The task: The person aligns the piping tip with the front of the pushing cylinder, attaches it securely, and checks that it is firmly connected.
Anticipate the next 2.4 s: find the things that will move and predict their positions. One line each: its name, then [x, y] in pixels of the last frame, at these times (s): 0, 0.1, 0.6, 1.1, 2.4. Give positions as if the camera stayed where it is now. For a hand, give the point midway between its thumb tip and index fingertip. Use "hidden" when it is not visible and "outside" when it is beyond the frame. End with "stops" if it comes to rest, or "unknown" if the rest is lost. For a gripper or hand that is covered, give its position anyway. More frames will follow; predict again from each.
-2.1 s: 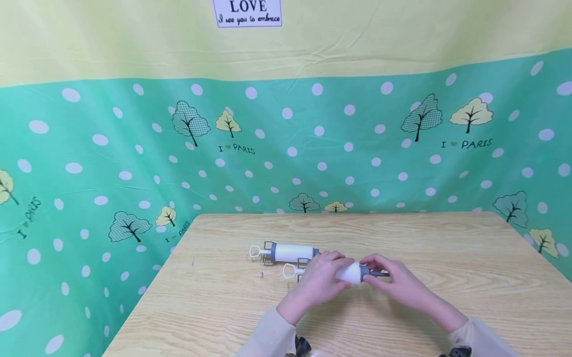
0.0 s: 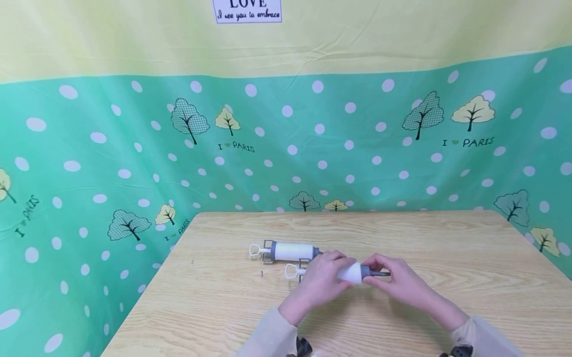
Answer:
white piping syringe cylinder: [328, 273] [328, 274] [328, 275] [329, 279] [330, 288]
gray piping tip: [370, 273] [370, 273] [370, 274] [370, 275] [369, 289]
left hand: [353, 275] [353, 276] [354, 277] [354, 280] [354, 293]
right hand: [360, 276] [360, 276] [362, 278] [360, 280] [362, 292]

